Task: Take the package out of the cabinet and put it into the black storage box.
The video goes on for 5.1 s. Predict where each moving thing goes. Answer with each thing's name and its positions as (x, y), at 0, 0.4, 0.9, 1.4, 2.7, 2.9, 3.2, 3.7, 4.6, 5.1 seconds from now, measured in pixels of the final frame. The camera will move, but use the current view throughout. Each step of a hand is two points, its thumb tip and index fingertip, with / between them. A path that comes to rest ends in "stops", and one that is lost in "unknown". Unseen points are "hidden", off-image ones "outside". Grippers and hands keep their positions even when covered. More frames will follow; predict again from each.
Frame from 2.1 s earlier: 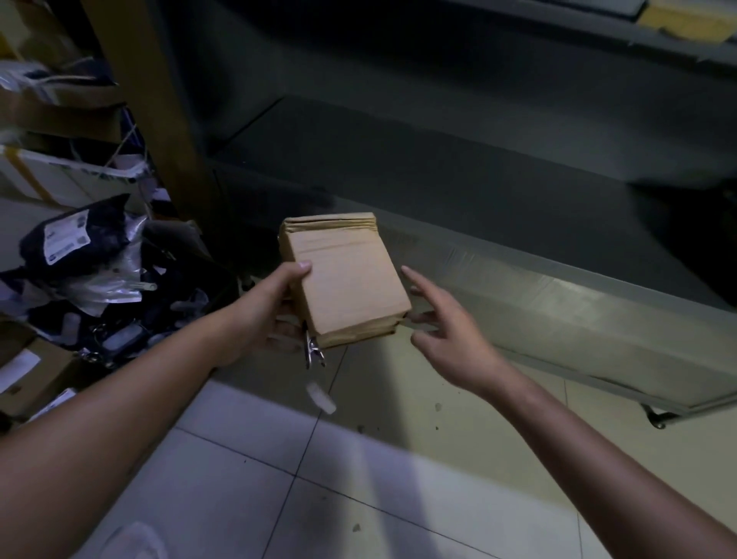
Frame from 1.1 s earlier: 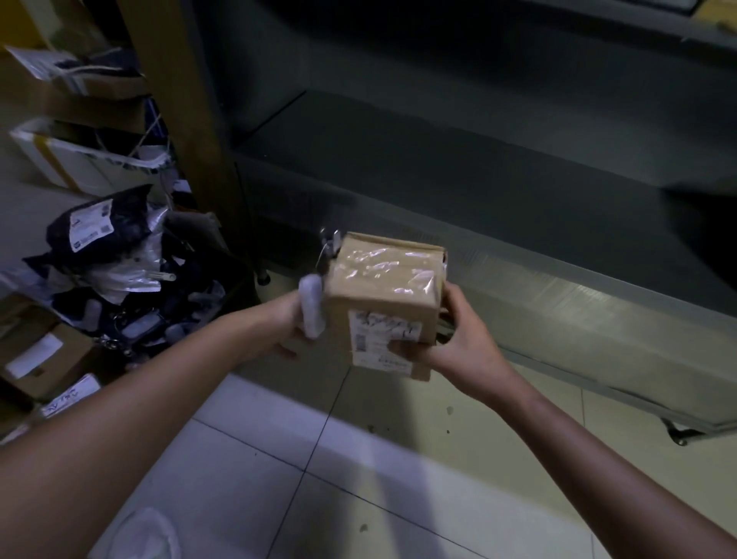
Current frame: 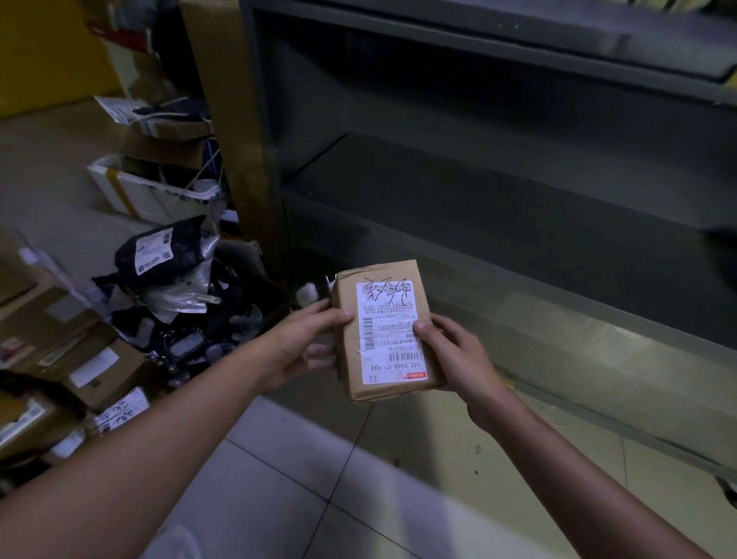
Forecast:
cardboard box with handwritten label: (387, 330) (360, 321) (226, 308) (98, 372) (72, 411) (80, 416) (82, 418) (77, 421) (74, 414) (74, 414)
left hand: (351, 316)/(356, 303) (326, 305)/(334, 295) (195, 301)/(198, 288) (78, 366)/(78, 362) (75, 381)/(88, 368) (86, 384)/(100, 372) (75, 391)/(88, 387) (44, 416)/(52, 413) (82, 356)/(77, 363) (329, 237)/(318, 231)
right hand: (418, 322)/(411, 315) (390, 309)/(388, 303) (263, 293)/(274, 292) (146, 351)/(159, 346) (107, 414)/(125, 414) (114, 419)/(130, 424) (136, 389)/(172, 389) (131, 382)/(151, 389) (178, 323)/(204, 330) (405, 233)/(414, 233)

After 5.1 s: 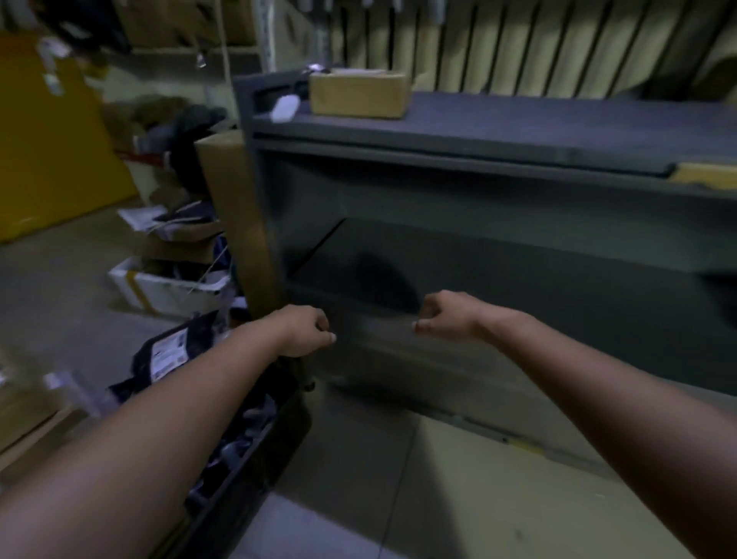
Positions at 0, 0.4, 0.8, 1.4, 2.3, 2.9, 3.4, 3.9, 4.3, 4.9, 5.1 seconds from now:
cardboard box with printed white tape: hidden outside outside outside outside (705, 286) (509, 312) (404, 362) (389, 383) (357, 387) (368, 409)
left hand: (339, 333)/(328, 325) (531, 303)/(513, 291) outside/(725, 318) outside outside (653, 253)/(628, 281) (463, 293)/(469, 306) (353, 353)/(359, 352) (359, 392)/(334, 367) (323, 378)/(323, 376) (326, 382)/(340, 405)
right hand: (410, 324)/(419, 319) (660, 322)/(658, 316) outside outside outside outside (552, 335)/(558, 323) (439, 390)/(448, 377) (426, 420)/(435, 399) (422, 440)/(411, 374) (410, 467)/(422, 367)

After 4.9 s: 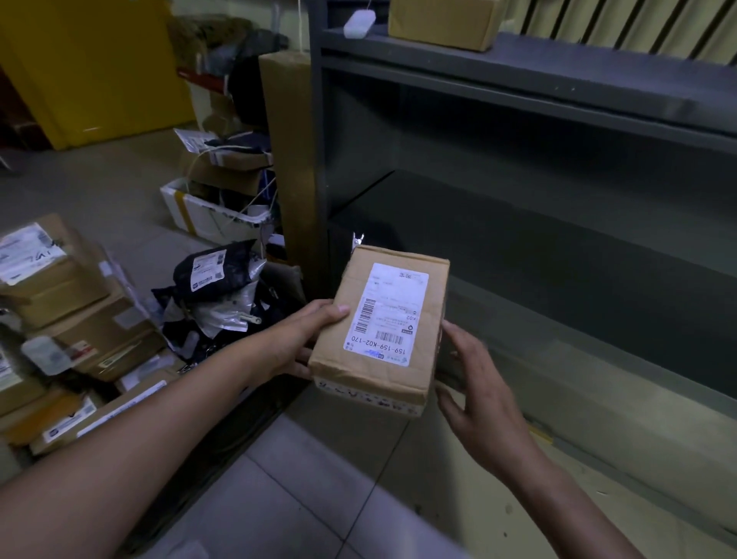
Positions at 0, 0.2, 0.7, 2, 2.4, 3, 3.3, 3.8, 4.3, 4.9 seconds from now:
cardboard box with printed white tape: (382, 327) (389, 349) (382, 356) (355, 382) (400, 345) (387, 320) (361, 344) (353, 366) (346, 372) (255, 335)
left hand: (353, 307)/(350, 311) (354, 313)/(362, 341) (341, 309)/(356, 341) (337, 320)/(341, 352) (338, 322)/(345, 355) (342, 329)/(347, 322) (331, 316)/(331, 299) (323, 326)/(339, 308) (321, 306)/(318, 284) (223, 357)/(245, 343)
right hand: (438, 389)/(441, 321) (421, 412)/(455, 315) (407, 421)/(447, 323) (393, 451)/(418, 334) (404, 393)/(440, 341) (427, 353)/(426, 347) (419, 354)/(473, 312) (414, 380)/(411, 353) (395, 392)/(388, 370) (287, 373)/(304, 342)

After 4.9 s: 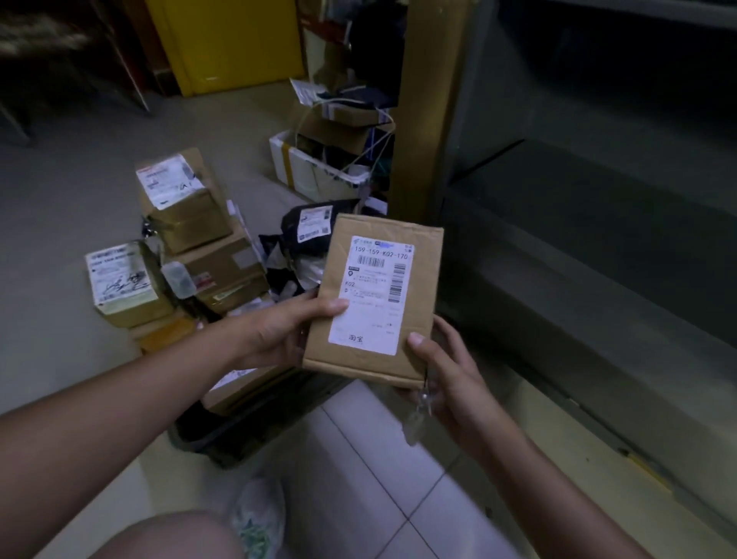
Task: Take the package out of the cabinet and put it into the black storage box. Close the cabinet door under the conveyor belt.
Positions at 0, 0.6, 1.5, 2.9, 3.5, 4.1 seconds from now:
cardboard box with printed white tape: (375, 299) (255, 324) (227, 325) (238, 309) stops
left hand: (348, 315)/(357, 304) (227, 306)/(243, 319) (170, 322)/(182, 330) (173, 302)/(173, 287) (326, 239)/(321, 224) (616, 9)/outside
right hand: (410, 346)/(421, 316) (299, 285)/(304, 285) (274, 297)/(272, 305) (272, 294)/(281, 299) (428, 240)/(439, 237) outside

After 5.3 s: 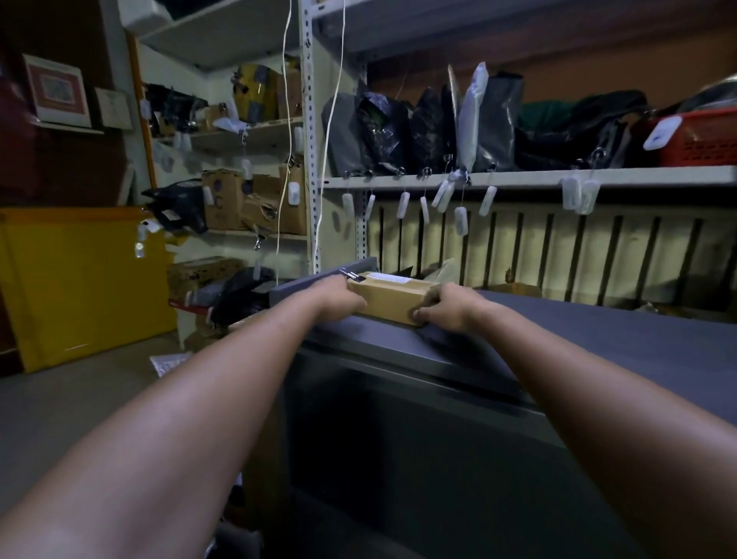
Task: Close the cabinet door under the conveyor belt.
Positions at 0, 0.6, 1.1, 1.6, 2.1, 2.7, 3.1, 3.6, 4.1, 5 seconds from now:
small narrow cardboard box: (391, 299) (382, 305) (316, 363) outside outside outside outside outside outside outside
left hand: (363, 303)/(357, 299) (341, 281)/(334, 299) (256, 345)/(239, 339) outside outside outside outside outside outside outside
right hand: (410, 316)/(419, 315) (415, 289)/(424, 299) (340, 390)/(385, 344) outside outside outside outside outside outside outside

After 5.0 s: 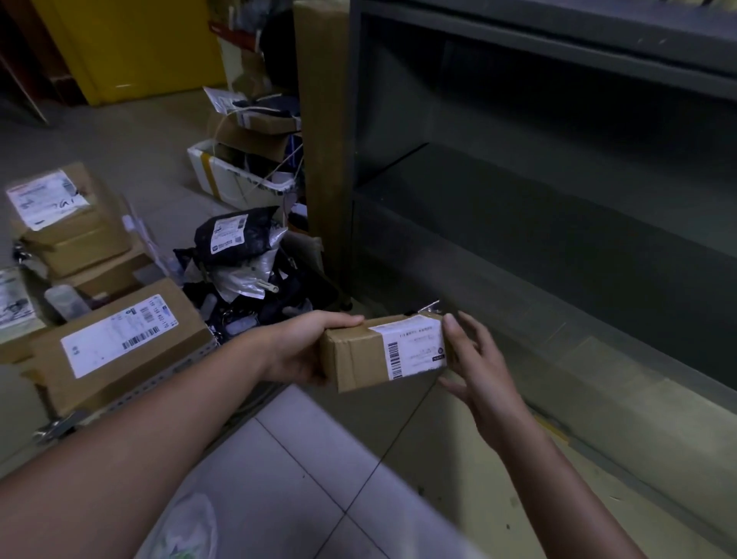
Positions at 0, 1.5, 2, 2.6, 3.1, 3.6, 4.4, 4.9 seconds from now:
small narrow cardboard box: (386, 350) (379, 331) (368, 319) (368, 324) (260, 286) (83, 301) (92, 321) (96, 322)
left hand: (366, 322)/(373, 341) (348, 310)/(364, 332) (317, 281)/(344, 310) (334, 317)/(332, 303) (216, 275)/(221, 283) (27, 295)/(32, 316) (43, 321)/(40, 339) (43, 288)/(39, 295)
right hand: (446, 319)/(452, 308) (415, 343)/(443, 283) (392, 345)/(407, 306) (409, 319)/(419, 307) (304, 268)/(314, 266) (128, 259)/(153, 267) (126, 283)/(155, 283) (135, 282)/(158, 292)

